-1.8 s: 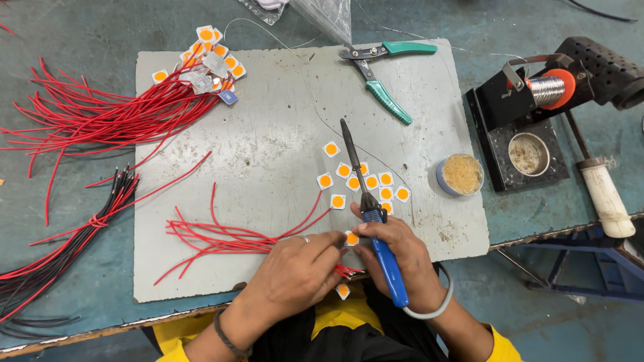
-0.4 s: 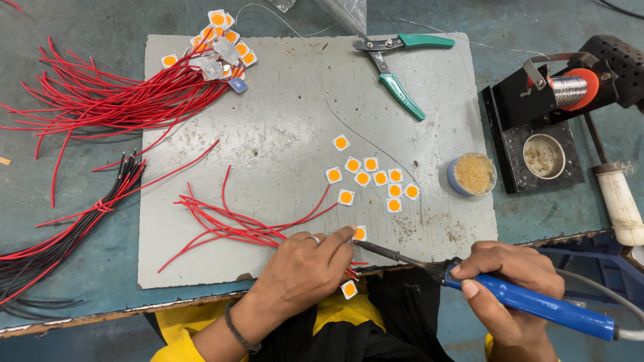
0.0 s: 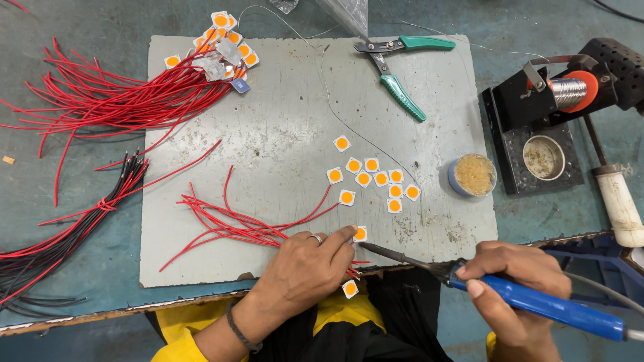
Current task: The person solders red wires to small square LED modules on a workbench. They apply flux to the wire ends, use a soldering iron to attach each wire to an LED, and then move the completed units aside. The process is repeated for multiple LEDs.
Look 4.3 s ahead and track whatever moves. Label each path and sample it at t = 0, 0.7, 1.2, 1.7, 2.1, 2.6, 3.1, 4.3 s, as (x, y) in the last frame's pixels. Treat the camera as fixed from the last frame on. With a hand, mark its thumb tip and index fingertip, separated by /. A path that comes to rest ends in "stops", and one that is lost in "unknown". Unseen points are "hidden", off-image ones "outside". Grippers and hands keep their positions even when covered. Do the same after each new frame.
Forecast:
blue soldering iron: (488, 286) (489, 284) (486, 282) (522, 272) (447, 178) (376, 166) (377, 189) (373, 215)
small bunch of red wires: (259, 233) (257, 233) (258, 232) (219, 231) (158, 187) outside (219, 223) (250, 217)
square orange LED module: (359, 233) (360, 232) (360, 233) (341, 201) (284, 125) stops
square orange LED module: (342, 143) (342, 143) (342, 143) (342, 143) (342, 143) (342, 143) (342, 143) (338, 226)
left hand: (341, 257)/(341, 248) (340, 258)/(341, 247) (340, 259)/(342, 246) (305, 210)/(296, 204) (194, 127)/(193, 134) outside (296, 228)/(292, 215) (324, 248)/(322, 230)
right hand: (471, 284)/(468, 269) (472, 282)/(469, 267) (468, 280)/(465, 267) (521, 273)/(514, 257) (431, 194)/(429, 167) (365, 187)/(359, 155) (367, 214)/(364, 186) (348, 238)/(359, 216)

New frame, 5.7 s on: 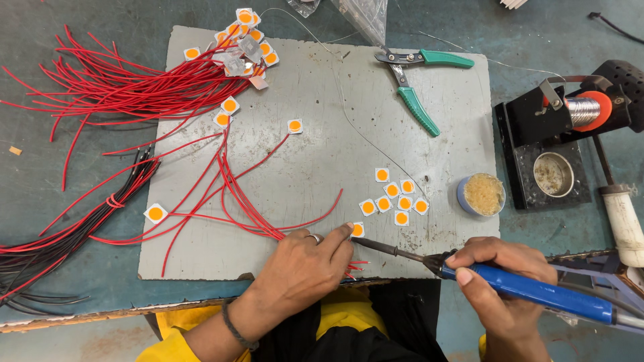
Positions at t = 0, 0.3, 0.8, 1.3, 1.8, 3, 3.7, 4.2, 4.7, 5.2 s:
blue soldering iron: (483, 276) (481, 279) (483, 276) (478, 279) (484, 278) (494, 273) (392, 195) (397, 209) (402, 217) (402, 223)
small bunch of red wires: (267, 229) (267, 230) (266, 230) (266, 228) (265, 228) (265, 229) (256, 222) (252, 223) (263, 229) (270, 230)
square orange LED module: (356, 229) (356, 229) (357, 230) (358, 228) (357, 228) (355, 228) (359, 213) (353, 188) (370, 207) (376, 217)
square orange LED module: (368, 207) (368, 207) (368, 207) (368, 207) (368, 207) (368, 207) (368, 205) (375, 226) (374, 229) (373, 234)
left hand: (336, 258)/(335, 251) (338, 259)/(338, 249) (338, 258)/(338, 247) (337, 255)/(338, 245) (338, 256)/(338, 246) (337, 256)/(336, 245) (341, 242)/(333, 216) (335, 229)/(335, 212) (347, 254)/(350, 240) (353, 265)/(353, 247)
right hand: (459, 272)/(459, 260) (455, 275)/(452, 265) (458, 272)/(456, 262) (454, 275)/(450, 264) (458, 272)/(454, 261) (469, 270)/(466, 255) (386, 216)/(381, 198) (371, 238)/(386, 210) (378, 244)/(391, 217) (380, 248)/(391, 226)

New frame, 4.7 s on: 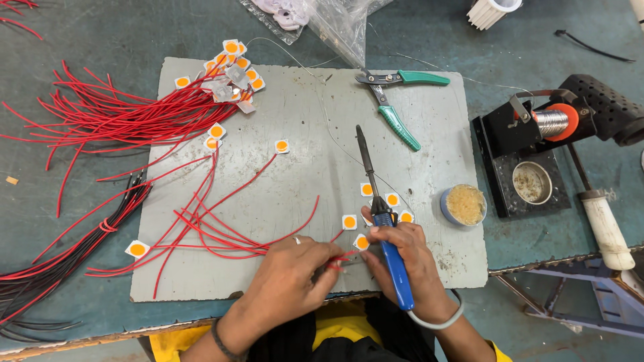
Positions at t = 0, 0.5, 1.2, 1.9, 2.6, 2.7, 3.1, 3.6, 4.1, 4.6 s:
blue soldering iron: (386, 229) (387, 236) (394, 240) (509, 278) (485, 295) (483, 294) (481, 294) (487, 297) (478, 295) (479, 294)
small bunch of red wires: (252, 247) (259, 248) (266, 250) stops
square orange LED module: (349, 222) (354, 232) stops
left hand: (335, 269)/(337, 255) (341, 280)/(341, 261) (339, 278)/(342, 259) (337, 274)/(340, 259) (335, 274)/(335, 267) stops
right hand: (366, 257)/(375, 230) (367, 261)/(375, 239) (374, 259)/(382, 239) (526, 287)/(514, 263) (476, 299)/(470, 280) (470, 295)/(466, 277) (465, 294)/(460, 275) (472, 295)/(465, 276) (462, 294)/(458, 277) (465, 294)/(462, 278)

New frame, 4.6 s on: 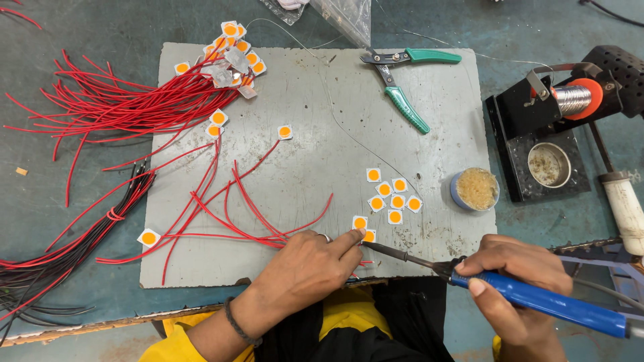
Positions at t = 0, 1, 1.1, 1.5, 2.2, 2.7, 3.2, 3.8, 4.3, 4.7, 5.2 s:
blue soldering iron: (488, 282) (469, 216) (436, 210) (408, 217) (398, 226) (401, 231) (482, 248) (498, 281) (489, 280) (503, 280) (495, 276)
small bunch of red wires: (269, 237) (263, 240) (239, 239) (229, 232) (265, 242) (271, 239) stops
square orange LED module: (360, 223) (353, 216) (331, 193) (316, 169) (350, 194) (356, 196) stops
square orange LED module: (369, 236) (359, 226) (336, 199) (331, 178) (361, 201) (365, 199) stops
square orange LED module: (377, 203) (377, 203) (377, 203) (377, 203) (374, 232) (375, 239) stops
left hand: (342, 263)/(341, 255) (337, 259)/(341, 239) (323, 235)/(323, 215) (312, 219)/(317, 202) (352, 257)/(352, 248) (355, 262)/(354, 251) (357, 264)/(359, 244) (358, 264)/(354, 250) (356, 264)/(353, 252) (359, 268)/(355, 252) (361, 271)/(355, 252)
right hand: (474, 282)/(471, 264) (456, 238)/(456, 205) (417, 228)/(419, 198) (386, 237)/(394, 212) (381, 244)/(389, 220) (383, 249)/(391, 225) (482, 272)/(500, 242) (483, 277)/(479, 262) (461, 277)/(457, 266) (482, 275)/(477, 260) (471, 272)/(467, 257)

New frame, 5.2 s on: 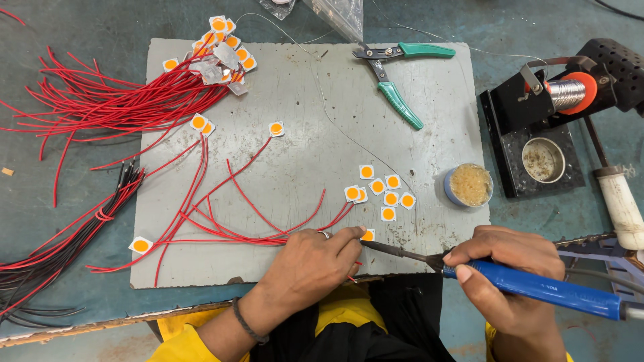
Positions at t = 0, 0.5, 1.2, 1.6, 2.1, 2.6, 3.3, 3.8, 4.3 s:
blue soldering iron: (486, 274) (493, 275) (518, 264) (441, 221) (412, 227) (397, 221) (417, 233) (559, 280) (553, 271)
small bunch of red wires: (267, 239) (267, 240) (267, 239) (260, 240) (245, 240) (258, 248) (257, 238) stops
square orange LED module: (352, 193) (352, 193) (353, 193) (352, 186) (342, 177) stops
square orange LED module: (360, 195) (360, 195) (361, 194) (362, 188) (352, 176) (351, 175) stops
square orange LED module: (367, 235) (368, 235) (368, 236) (373, 216) (354, 187) (345, 185) (349, 180) stops
square orange LED module: (388, 213) (388, 213) (388, 213) (388, 213) (388, 213) (371, 231) stops
left hand: (354, 269)/(348, 250) (355, 269)/(348, 251) (353, 268)/(348, 249) (351, 249)/(352, 225) (336, 225)/(337, 213) (351, 258)/(346, 247) (347, 252)/(345, 240) stops
right hand: (462, 270)/(459, 255) (471, 271)/(466, 254) (507, 261)/(500, 242) (424, 233)/(423, 209) (389, 243)/(399, 222) (376, 238)/(387, 216) (399, 243)/(403, 217) (566, 280)/(557, 269) (551, 263)/(541, 255)

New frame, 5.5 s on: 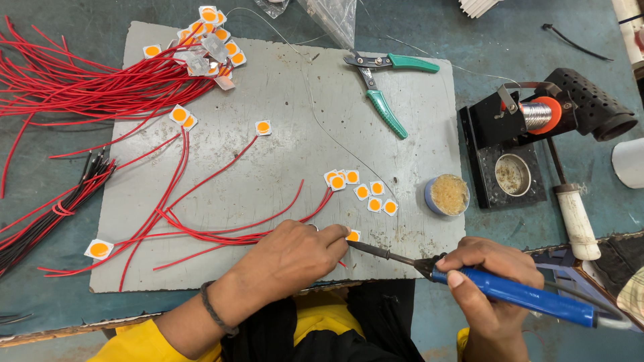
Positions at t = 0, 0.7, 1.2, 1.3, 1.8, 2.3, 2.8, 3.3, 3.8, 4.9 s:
blue soldering iron: (471, 279) (473, 281) (475, 285) (475, 285) (503, 265) (397, 221) (384, 225) (385, 228) (484, 274) (478, 289)
small bunch of red wires: (241, 239) (242, 239) (243, 239) (243, 239) (238, 239) (217, 247) (241, 246) (247, 242) stops
square orange LED module: (331, 178) (331, 178) (332, 178) (332, 178) (332, 177) (306, 159) (312, 161) stops
square orange LED module: (341, 175) (341, 176) (342, 176) (342, 176) (341, 175) (318, 163) (322, 164) stops
square orange LED module: (337, 183) (337, 182) (338, 182) (338, 182) (337, 181) (330, 171) (332, 170) stops
square orange LED module: (353, 236) (354, 237) (356, 237) (356, 237) (357, 235) (341, 181) (347, 187) (348, 185) (341, 182) (341, 187)
square orange LED module: (374, 204) (374, 204) (374, 204) (374, 204) (374, 204) (363, 218) (353, 235) stops
left hand: (325, 253)/(328, 248) (325, 255)/(325, 252) (325, 253)/(326, 252) (325, 252)/(326, 251) (322, 257)/(326, 253) (310, 213)/(307, 196) (337, 244)/(338, 233) (338, 256)/(333, 246) (330, 251)/(333, 242) (337, 253)/(333, 247)
right hand: (453, 274)/(448, 259) (452, 276)/(450, 263) (452, 280)/(451, 265) (452, 280)/(451, 265) (503, 260)/(495, 250) (382, 229)/(384, 210) (357, 245)/(371, 220) (358, 245)/(371, 222) (500, 286)/(494, 260) (461, 282)/(460, 267)

